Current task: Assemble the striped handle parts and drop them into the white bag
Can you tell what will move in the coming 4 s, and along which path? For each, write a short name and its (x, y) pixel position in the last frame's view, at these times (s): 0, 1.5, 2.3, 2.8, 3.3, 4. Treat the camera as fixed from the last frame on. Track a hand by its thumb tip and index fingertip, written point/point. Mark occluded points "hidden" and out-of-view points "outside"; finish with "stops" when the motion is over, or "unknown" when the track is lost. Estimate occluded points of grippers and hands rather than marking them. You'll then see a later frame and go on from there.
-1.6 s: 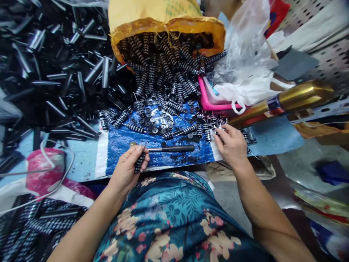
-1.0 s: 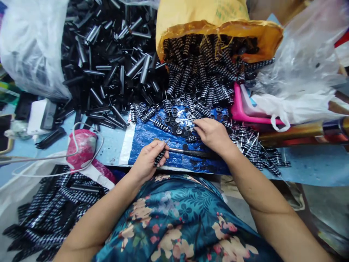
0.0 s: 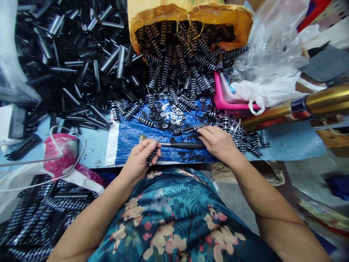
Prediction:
striped roller part: (152, 155) (143, 154) (141, 154) (139, 154) (147, 155) (154, 150)
small black round cap: hidden hidden (161, 116) (154, 127) (155, 139) (156, 145)
left hand: (158, 142)/(160, 148) (147, 141)/(152, 147) (144, 140)/(149, 147) (143, 138)/(150, 144) (152, 145)/(155, 152) (153, 148)/(154, 152)
right hand: (202, 136)/(197, 134) (173, 142)/(172, 145) (163, 116)/(159, 117) (155, 128)/(154, 124) (157, 145)/(154, 138) (158, 150)/(156, 143)

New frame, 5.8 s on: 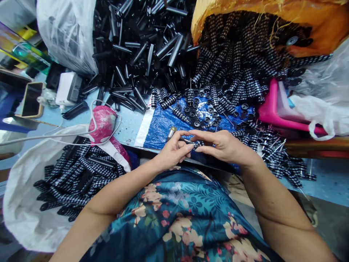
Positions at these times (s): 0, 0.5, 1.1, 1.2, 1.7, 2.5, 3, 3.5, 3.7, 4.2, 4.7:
striped roller part: (193, 146) (183, 147) (185, 150) (185, 151) (181, 148) (213, 155) (247, 131) (277, 144) (285, 148) (292, 151) (256, 150)
small black round cap: (194, 140) (193, 137) (194, 135) (194, 135) (188, 136) hidden hidden hidden hidden hidden hidden
left hand: (196, 146)/(191, 136) (188, 137)/(193, 135) (193, 141)/(192, 142) (192, 141)/(192, 141) (189, 139)/(185, 141) (189, 137)/(187, 141) (193, 139)/(190, 144) (225, 132)/(229, 128) (239, 127)/(238, 127) (239, 117)/(235, 120) (205, 130)/(203, 129)
right hand: (197, 148)/(187, 132) (200, 136)/(203, 130) (197, 129)/(194, 127) (197, 130)/(194, 128) (192, 135)/(188, 130) (212, 178)/(209, 137) (257, 145)/(242, 115) (303, 157)/(268, 131) (315, 162)/(273, 134) (320, 162)/(279, 136) (267, 165)/(252, 136)

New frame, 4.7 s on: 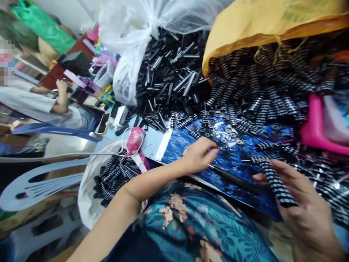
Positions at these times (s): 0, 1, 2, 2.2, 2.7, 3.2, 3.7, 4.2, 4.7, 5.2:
small hammer with black grip: (221, 172) (221, 172) (221, 172) (221, 172) (218, 158) (209, 157) (202, 168) (201, 158) (210, 160) (210, 160)
striped roller part: (277, 183) (206, 162) (194, 164) (185, 160) (171, 133) (181, 151) (178, 151) hidden hidden hidden
black plastic clip: hidden (158, 137) (190, 161) (189, 151) (175, 127) (184, 148) (180, 148) hidden hidden hidden
black plastic clip: hidden (163, 138) (163, 138) (163, 138) (163, 138) (163, 138) (163, 138) (170, 134) (166, 132) (173, 127)
striped roller part: hidden hidden hidden hidden hidden hidden hidden hidden (263, 116) (225, 145)
left hand: (216, 152)/(216, 150) (164, 135)/(159, 131) (197, 155)/(201, 155) (184, 153)/(184, 151) (177, 133)/(176, 133) (188, 156)/(181, 154) (177, 158)/(171, 153) (177, 137)/(178, 137) (176, 139)/(173, 144) (194, 133)/(195, 134)
right hand: (289, 204)/(276, 164) (198, 180)/(210, 147) (186, 177)/(198, 150) (189, 180)/(200, 150) (216, 163)/(214, 160) (210, 161)/(208, 159) (203, 172)/(199, 167) (202, 158)/(204, 155) (256, 120)/(266, 112) (228, 151)/(228, 143)

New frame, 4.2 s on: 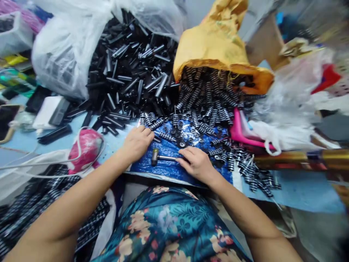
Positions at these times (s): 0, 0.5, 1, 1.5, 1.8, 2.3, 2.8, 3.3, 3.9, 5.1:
small hammer with black grip: (178, 159) (186, 160) (186, 160) (186, 160) (186, 160) (186, 160) (186, 160) (181, 158) (166, 166) (185, 162)
black plastic clip: (154, 138) (157, 136) (173, 130) (189, 142) (197, 142) (174, 147) (172, 158) (147, 147) (145, 149) hidden
striped roller part: hidden (216, 121) (200, 145) (200, 153) (198, 151) (180, 149) (177, 159) (147, 148) (152, 150) hidden
left hand: (151, 139)/(151, 140) (152, 143)/(148, 148) (176, 135)/(174, 136) (178, 146)/(176, 150) (193, 149)/(186, 150) (187, 156)/(179, 156) (179, 151)/(179, 149) (154, 151)/(152, 148) (157, 154)/(150, 149) (129, 124)/(123, 130)
right hand: (181, 159)/(180, 156) (211, 123)/(217, 118) (203, 150)/(201, 143) (204, 137)/(190, 141) (209, 134)/(191, 137) (174, 171)/(188, 142) (173, 170)/(186, 149) (186, 161)/(184, 157) (173, 170)/(168, 165) (225, 118)/(226, 113)

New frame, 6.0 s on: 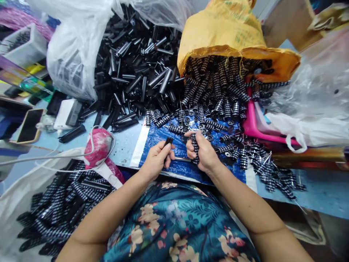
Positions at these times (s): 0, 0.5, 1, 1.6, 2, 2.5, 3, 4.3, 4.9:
small hammer with black grip: (187, 159) (187, 159) (187, 159) (189, 160) (178, 149) (181, 158) (189, 159) stops
black plastic clip: (167, 145) (174, 149) (177, 153) (155, 142) (156, 144) (135, 165) hidden hidden hidden
striped roller part: (195, 147) (182, 147) (181, 156) (151, 145) (153, 146) (132, 168) hidden hidden hidden
black plastic clip: hidden hidden hidden hidden hidden hidden (129, 124) (181, 146) (176, 152)
striped roller part: hidden hidden hidden hidden hidden hidden hidden (197, 145) (179, 156)
left hand: (173, 144)/(174, 149) (189, 153)/(184, 152) (181, 146)/(182, 147) (159, 146)/(157, 142) (160, 151)/(154, 149) (133, 173)/(128, 169) (127, 120)/(126, 123) (195, 153)/(188, 149) (176, 143)/(181, 151)
right hand: (199, 130)/(187, 136) (179, 168)/(192, 132) (175, 168)/(188, 145) (191, 161)/(190, 159) (181, 152)/(179, 151) (186, 162)/(184, 158) (204, 132)/(202, 133) (205, 134)/(191, 137) (177, 169)/(186, 145)

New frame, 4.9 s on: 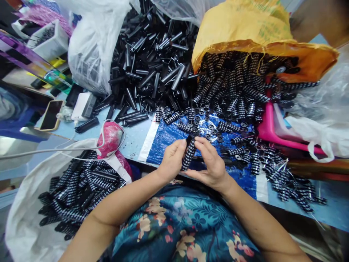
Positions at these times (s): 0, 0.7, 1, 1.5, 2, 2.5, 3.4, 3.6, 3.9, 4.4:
small hammer with black grip: (198, 159) (191, 157) (196, 143) (170, 161) (189, 158) (199, 155) stops
black plastic clip: (185, 150) (175, 141) (165, 141) (164, 140) hidden hidden hidden hidden hidden hidden
striped roller part: (189, 154) (169, 145) (161, 142) (161, 143) hidden hidden hidden hidden hidden hidden
black plastic clip: hidden hidden hidden hidden hidden (140, 118) (168, 143) (173, 148) (183, 143) (185, 142)
striped roller part: hidden hidden hidden hidden hidden (218, 106) (220, 134) (208, 148) (204, 146) (191, 151)
left hand: (187, 141)/(191, 150) (178, 147)/(176, 143) (166, 149)/(161, 144) (166, 147)/(160, 142) (121, 174)/(122, 170) (134, 119)/(134, 123) (174, 142)/(170, 141) (181, 143)/(178, 145) (198, 149)/(191, 149) (185, 141)/(186, 150)
right hand: (186, 167)/(198, 143) (189, 161)/(191, 150) (200, 150)/(196, 147) (178, 163)/(175, 160) (189, 160)/(191, 155) (219, 102)/(218, 104) (242, 118)/(220, 126) (213, 129)/(201, 136) (213, 131)/(199, 134) (185, 164)/(197, 139)

